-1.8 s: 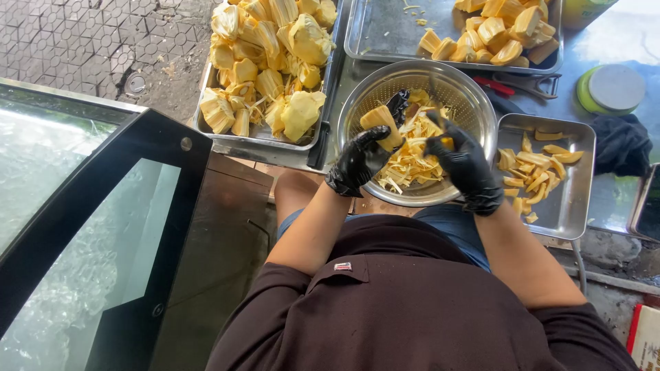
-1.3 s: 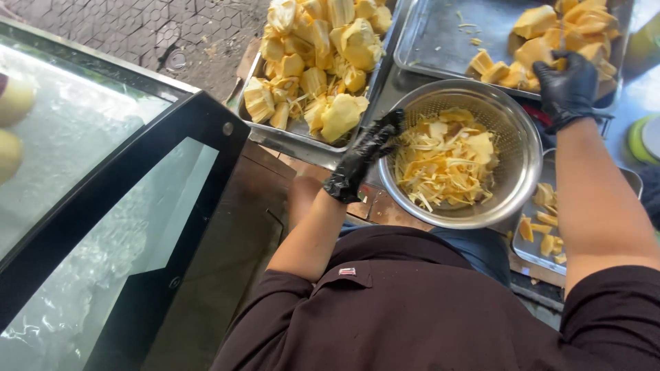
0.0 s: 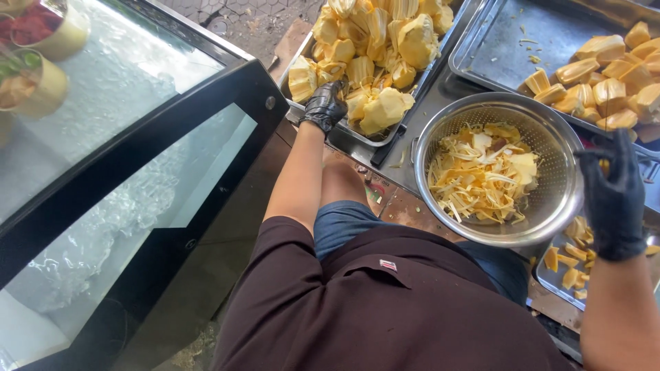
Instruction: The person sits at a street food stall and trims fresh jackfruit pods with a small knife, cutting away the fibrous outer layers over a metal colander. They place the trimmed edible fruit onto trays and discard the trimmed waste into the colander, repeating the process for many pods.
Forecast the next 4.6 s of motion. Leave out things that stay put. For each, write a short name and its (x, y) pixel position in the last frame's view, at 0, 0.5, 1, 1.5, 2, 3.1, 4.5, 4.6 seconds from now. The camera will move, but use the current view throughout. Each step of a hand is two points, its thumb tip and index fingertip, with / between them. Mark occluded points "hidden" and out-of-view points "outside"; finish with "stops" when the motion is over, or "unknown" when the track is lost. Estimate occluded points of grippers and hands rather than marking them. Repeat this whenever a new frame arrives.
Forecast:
small knife with yellow handle: hidden hidden hidden (566, 234) (499, 109) (559, 132) (593, 148) (555, 169)
fibrous yellow jackfruit pod: (352, 81) (352, 81) (352, 81) (367, 80) (499, 128) (440, 145) (515, 164) (516, 168)
ridged yellow jackfruit pod: hidden hidden hidden hidden hidden (518, 170) (626, 125) (640, 125)
left hand: (342, 99)/(343, 83) (340, 64)/(338, 59) (360, 87)/(336, 66) (358, 88)/(347, 60) (443, 126)/(443, 98) (461, 124)/(472, 114) (503, 171)/(503, 149) (498, 169)/(499, 145)
right hand: (580, 154)/(607, 132) (568, 234)/(601, 201) (544, 225)/(575, 192) (549, 236)/(572, 203) (462, 162)/(489, 125) (554, 151)/(534, 161) (597, 160)/(591, 172) (549, 170)/(556, 171)

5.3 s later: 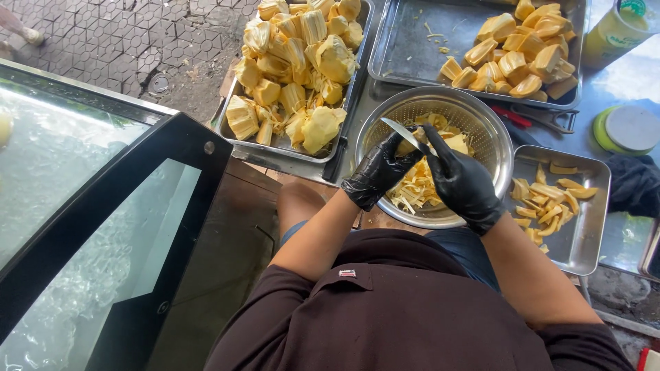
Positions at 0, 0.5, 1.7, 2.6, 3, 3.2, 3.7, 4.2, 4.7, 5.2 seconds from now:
small knife with yellow handle: (417, 143) (413, 130) (424, 138) (443, 142) (437, 140) (457, 140) (409, 151) (416, 142) (430, 137) (479, 116)
fibrous yellow jackfruit pod: (410, 143) (408, 141) (398, 136) (409, 144) (406, 149) (398, 140) (403, 144) (405, 145) (409, 146) (403, 148)
left hand: (420, 155)/(420, 135) (416, 152)/(414, 129) (391, 132)/(410, 130) (412, 165)/(419, 125) (409, 170)/(414, 137) (395, 150)/(403, 133) (386, 135)/(409, 137) (394, 135)/(414, 136) (406, 143)/(412, 138) (406, 158)/(409, 123)
right hand: (429, 160)/(427, 123) (421, 149)/(415, 127) (404, 155)/(406, 127) (432, 165)/(444, 128) (424, 151)/(428, 148) (440, 145)/(445, 128) (421, 166)/(417, 136) (429, 162)/(415, 142) (429, 148)/(415, 138) (464, 130)/(464, 134)

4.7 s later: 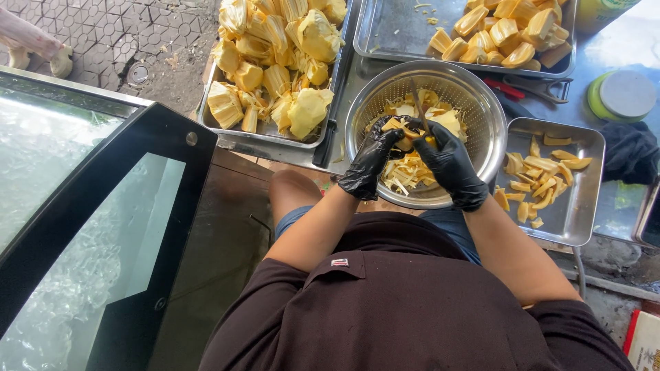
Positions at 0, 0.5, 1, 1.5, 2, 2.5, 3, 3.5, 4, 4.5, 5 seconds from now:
small knife with yellow handle: (424, 122) (474, 98) (434, 128) (433, 126) (464, 119) (444, 140) (439, 114) (452, 109) (463, 104) (456, 117) (459, 120)
fibrous yellow jackfruit pod: (402, 132) (396, 135) (402, 139) (381, 122) (401, 127) (395, 129) (406, 130) (516, 56) (504, 49) stops
left hand: (399, 129)/(406, 124) (399, 145)/(401, 108) (415, 156)/(408, 103) (360, 111)/(388, 94) (387, 119)/(404, 108) (382, 116)/(387, 122) (395, 119)/(398, 118) (405, 148)/(399, 154) (403, 148)/(383, 147) (389, 146)/(378, 134) (389, 152)/(383, 141)
right hand: (423, 134)/(408, 123) (459, 113)/(459, 117) (408, 141)/(405, 130) (415, 150)/(422, 121) (424, 135)/(428, 133) (424, 146)/(427, 135) (409, 143)/(407, 131) (512, 57)/(525, 47) (451, 119)/(459, 103) (442, 131)/(438, 119) (442, 137)/(442, 122)

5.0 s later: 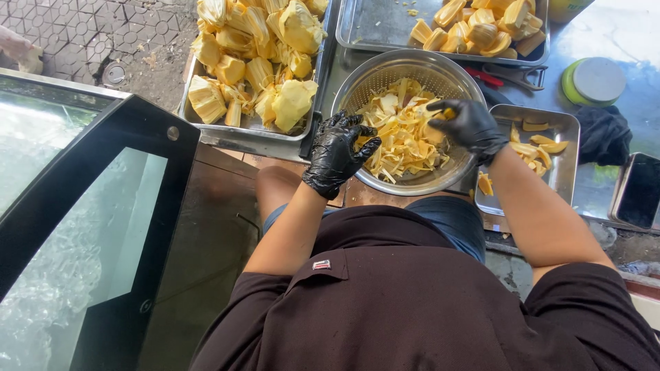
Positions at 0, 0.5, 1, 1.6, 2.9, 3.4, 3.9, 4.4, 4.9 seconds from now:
small knife with yellow handle: (445, 111) (442, 101) (422, 113) (404, 127) (429, 131) (447, 124) (540, 139) (611, 168) (508, 137)
small slice of jackfruit flesh: (364, 141) (395, 114) (369, 111) (389, 118) (422, 124) (410, 118) (462, 128) (545, 140) (495, 138)
left hand: (377, 145)/(371, 133) (396, 129)/(402, 125) (365, 122)/(368, 109) (384, 130)/(388, 110) (414, 140)/(426, 116) (416, 126)/(425, 110) (460, 143)/(463, 130) (544, 151)/(545, 127) (485, 155)/(491, 149)
right hand: (429, 129)/(429, 114) (414, 116)/(417, 106) (421, 122)/(416, 112) (402, 135)/(395, 115) (429, 148)/(427, 122) (456, 131)/(443, 115) (553, 144)/(534, 133) (632, 173)/(601, 180) (524, 144)/(496, 133)

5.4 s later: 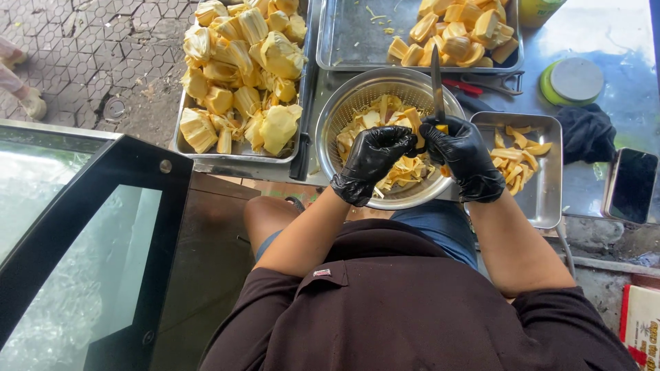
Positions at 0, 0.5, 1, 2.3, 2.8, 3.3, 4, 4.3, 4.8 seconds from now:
small knife with yellow handle: (439, 108) (418, 112) (404, 115) (431, 123) (521, 143) (417, 122) (415, 117) (457, 104) (425, 143)
small slice of jackfruit flesh: (415, 132) (391, 136) (383, 130) (377, 120) (385, 122) (390, 129) (393, 127) (380, 118) (411, 149)
left hand: (410, 142)/(413, 135) (393, 141)/(392, 135) (387, 146)/(389, 128) (383, 126)/(386, 127) (388, 125)/(393, 113) (391, 133)/(399, 122) (391, 133)/(398, 123) (361, 118)/(379, 111) (406, 144)/(419, 145)
right hand: (425, 129)/(421, 125) (406, 134)/(401, 132) (397, 140)/(393, 142) (418, 127)/(422, 123) (526, 162)/(536, 161) (398, 134)/(405, 115) (415, 126)/(412, 116) (440, 121)/(430, 112) (415, 148)/(418, 135)

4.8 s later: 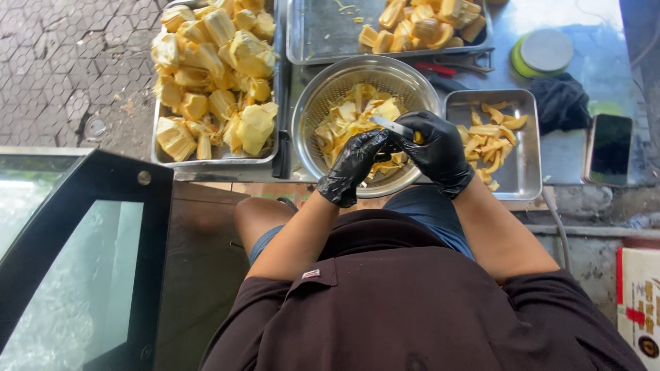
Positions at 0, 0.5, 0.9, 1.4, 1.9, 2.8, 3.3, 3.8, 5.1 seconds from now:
small knife with yellow handle: (402, 131) (531, 120) (500, 117) (435, 136) (433, 143) (355, 139) (333, 131) (333, 129) (365, 130)
small slice of jackfruit flesh: (390, 139) (506, 130) hidden hidden hidden hidden hidden hidden hidden
narrow pale jackfruit pod: (204, 147) (204, 147) (205, 142) (206, 137) (206, 131) (326, 128) (336, 143) (333, 149) (323, 124)
left hand: (385, 134)/(399, 134) (364, 125)/(363, 97) (216, 108)/(212, 86) (210, 142)/(211, 129) (211, 138)/(203, 138) (311, 118)/(325, 110) (326, 124)/(342, 117) (328, 129)/(340, 125) (307, 115)/(333, 109)
right hand: (394, 138)/(395, 125) (513, 119)/(524, 122) (496, 128)/(490, 106) (434, 141)/(421, 119) (431, 138)/(419, 115) (369, 154)/(358, 122) (350, 144)/(340, 98) (353, 152)/(346, 133) (344, 150)/(348, 116)

